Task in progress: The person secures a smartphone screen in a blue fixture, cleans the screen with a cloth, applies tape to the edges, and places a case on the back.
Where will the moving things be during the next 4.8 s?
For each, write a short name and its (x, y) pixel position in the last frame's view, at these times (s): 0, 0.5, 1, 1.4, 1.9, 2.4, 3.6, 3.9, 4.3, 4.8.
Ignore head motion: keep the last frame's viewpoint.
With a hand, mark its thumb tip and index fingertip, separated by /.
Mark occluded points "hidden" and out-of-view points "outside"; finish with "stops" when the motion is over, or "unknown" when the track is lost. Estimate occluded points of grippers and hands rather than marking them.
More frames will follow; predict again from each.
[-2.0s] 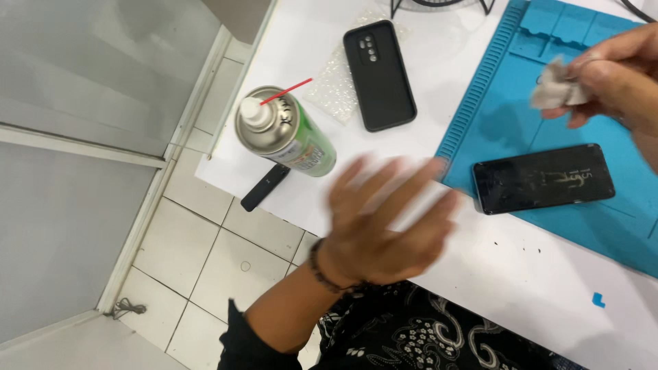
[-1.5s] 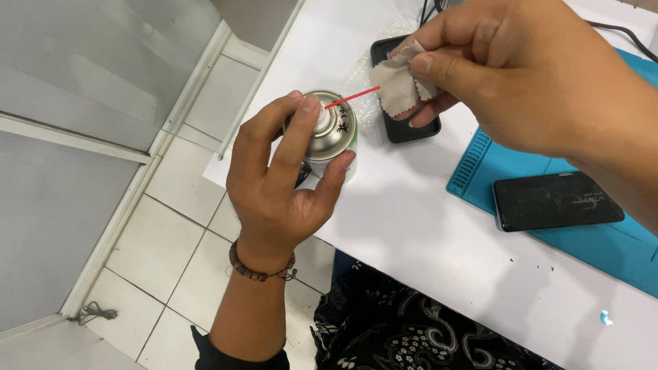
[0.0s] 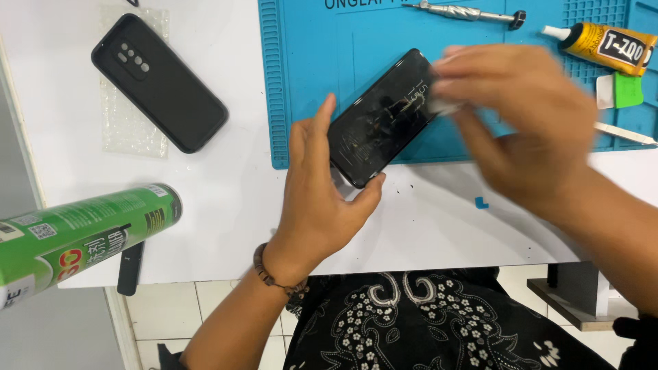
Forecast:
black smartphone: (382, 118) (385, 113) (393, 108) (397, 102) (390, 113) (401, 134) (398, 153) (393, 142) (383, 127) (379, 118)
small grey cleaning cloth: (442, 98) (395, 118) (388, 128) (373, 181) (375, 153) (421, 91) (400, 71) (397, 71) (371, 195) (373, 209)
left hand: (381, 177)/(333, 98) (333, 142)/(355, 112) (313, 119)/(372, 95) (279, 134)/(373, 74) (281, 149)/(370, 90) (305, 158)/(376, 103) (298, 169)/(366, 123) (295, 165)/(360, 113) (289, 158)/(352, 103) (280, 162)/(346, 98)
right hand: (445, 105)/(440, 96) (414, 194)/(397, 120) (394, 221)/(381, 143) (398, 263)/(365, 193) (393, 273)/(363, 187) (409, 262)/(390, 144) (409, 245)/(386, 112) (397, 254)/(374, 123) (388, 290)/(358, 207) (387, 274)/(362, 219)

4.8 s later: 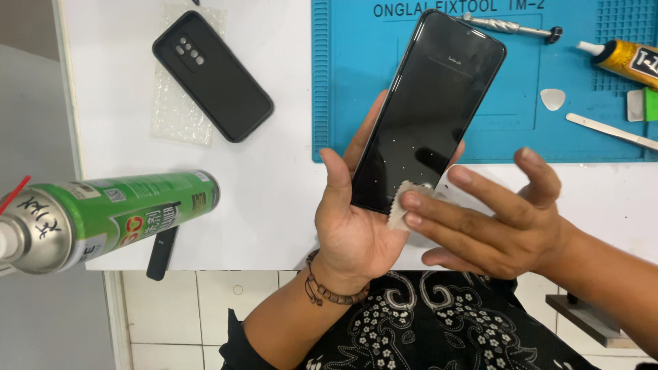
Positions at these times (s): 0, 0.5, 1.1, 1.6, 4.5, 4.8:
black smartphone: (427, 116) (438, 122) (450, 124) (443, 142) (394, 131) (352, 142)
small grey cleaning cloth: (411, 203) (401, 209) (418, 191) (411, 163) (476, 71) (476, 71)
left hand: (329, 154)/(389, 100) (336, 154)/(398, 101) (343, 152)/(412, 108) (345, 164)/(408, 123) (402, 167)/(385, 107) (362, 173)/(339, 109)
right hand: (423, 265)/(401, 212) (422, 261)/(395, 215) (450, 270)/(422, 187) (446, 264)/(417, 160) (572, 134)/(638, 97) (416, 122)/(440, 89)

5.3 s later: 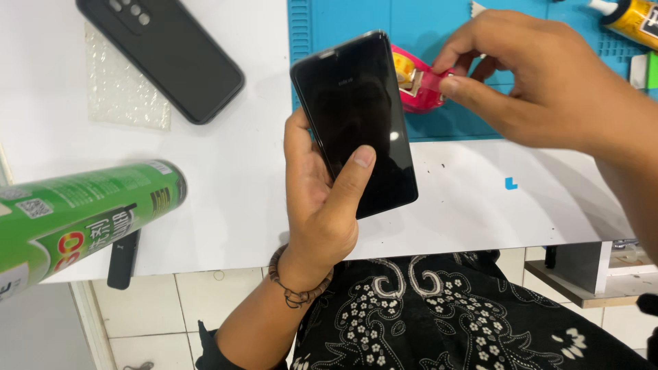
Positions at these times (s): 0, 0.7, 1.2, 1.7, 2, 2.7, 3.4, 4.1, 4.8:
black smartphone: (356, 125) (393, 138) (442, 133) (425, 147) (445, 149) (447, 147) (451, 185) (418, 160) (439, 150)
pink tape dispenser: (416, 82) (402, 73) stops
left hand: (364, 151)/(336, 100) (391, 164)/(373, 106) (451, 173)/(420, 103) (429, 169)/(406, 121) (468, 176)/(432, 105) (482, 177)/(440, 105) (476, 214)/(459, 115) (445, 181)/(398, 111) (465, 175)/(419, 103)
right hand: (447, 81)/(440, 72) (463, 85)/(489, 105) (454, 105)/(462, 120) (503, 146)/(492, 164) (489, 181)/(489, 193) (486, 186)/(483, 199) (485, 211)/(486, 193) (438, 78)/(440, 73) (443, 100)/(456, 112)

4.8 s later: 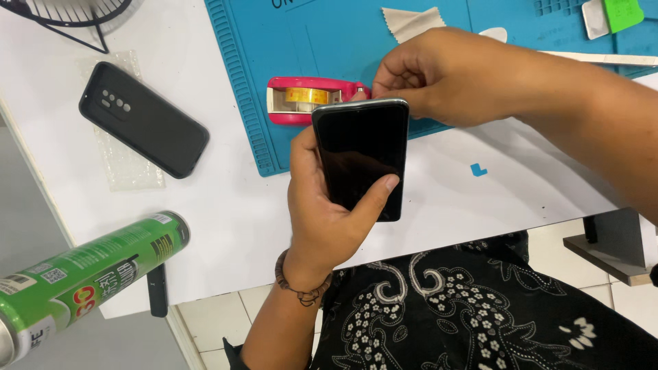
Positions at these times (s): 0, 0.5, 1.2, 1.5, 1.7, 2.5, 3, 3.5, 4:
black smartphone: (361, 160) (360, 161) (404, 161) (407, 186) (366, 163) (378, 161) (376, 166) (375, 200) (327, 174)
left hand: (391, 179)/(334, 122) (392, 181)/(335, 125) (289, 203)/(325, 158) (406, 243)/(402, 146) (385, 203)/(351, 120) (401, 199)/(348, 114) (401, 200)/(356, 129) (388, 242)/(376, 135) (361, 191)/(304, 137)
right hand: (373, 108)/(392, 115) (391, 103)/(398, 107) (438, 82)/(433, 103) (419, 67)/(371, 39) (492, 121)/(485, 118) (444, 193)/(438, 201) (444, 198)/(439, 207) (407, 215)/(408, 185) (351, 98)/(361, 85)

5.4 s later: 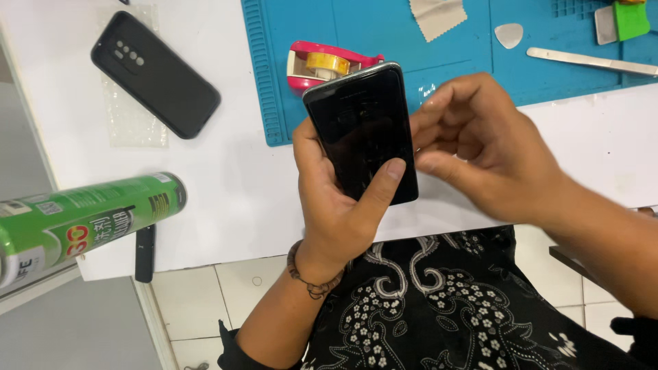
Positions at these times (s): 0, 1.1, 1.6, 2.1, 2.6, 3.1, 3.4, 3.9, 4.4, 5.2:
black smartphone: (364, 134) (378, 198) (380, 196) (390, 217) (395, 232) (332, 149) (397, 188) (313, 151) (326, 136) (345, 120)
left hand: (392, 166)/(341, 114) (399, 179)/(378, 157) (413, 182)/(375, 160) (413, 205)/(384, 175) (397, 231)/(394, 193) (241, 153)/(259, 126) (278, 194)/(331, 177) (312, 176)/(341, 118) (314, 153)/(335, 106) (342, 157)/(361, 110)

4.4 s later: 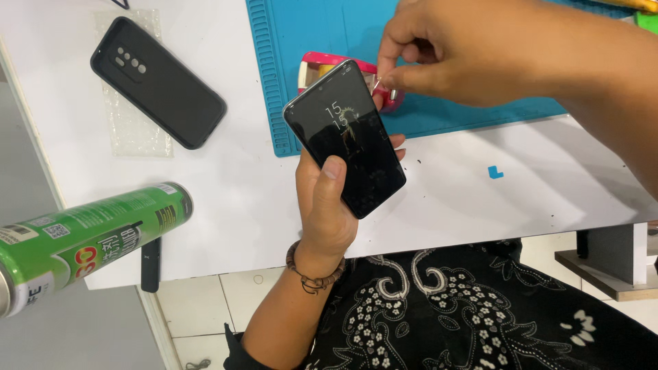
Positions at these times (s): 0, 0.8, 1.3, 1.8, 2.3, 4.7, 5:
black smartphone: (345, 139) (372, 124) (330, 108) (361, 98) (379, 95) (398, 123) (414, 126)
left hand: (338, 158)/(351, 106) (376, 166)/(383, 112) (297, 144)/(326, 80) (402, 173)/(346, 89) (407, 168)/(354, 86) (443, 205)/(396, 107) (436, 221)/(405, 96)
right hand: (393, 78)/(396, 92) (412, 96)/(424, 114) (440, 148)/(432, 116) (439, 160)/(476, 110) (435, 168)/(487, 124) (462, 211)/(462, 208) (462, 228)/(457, 196)

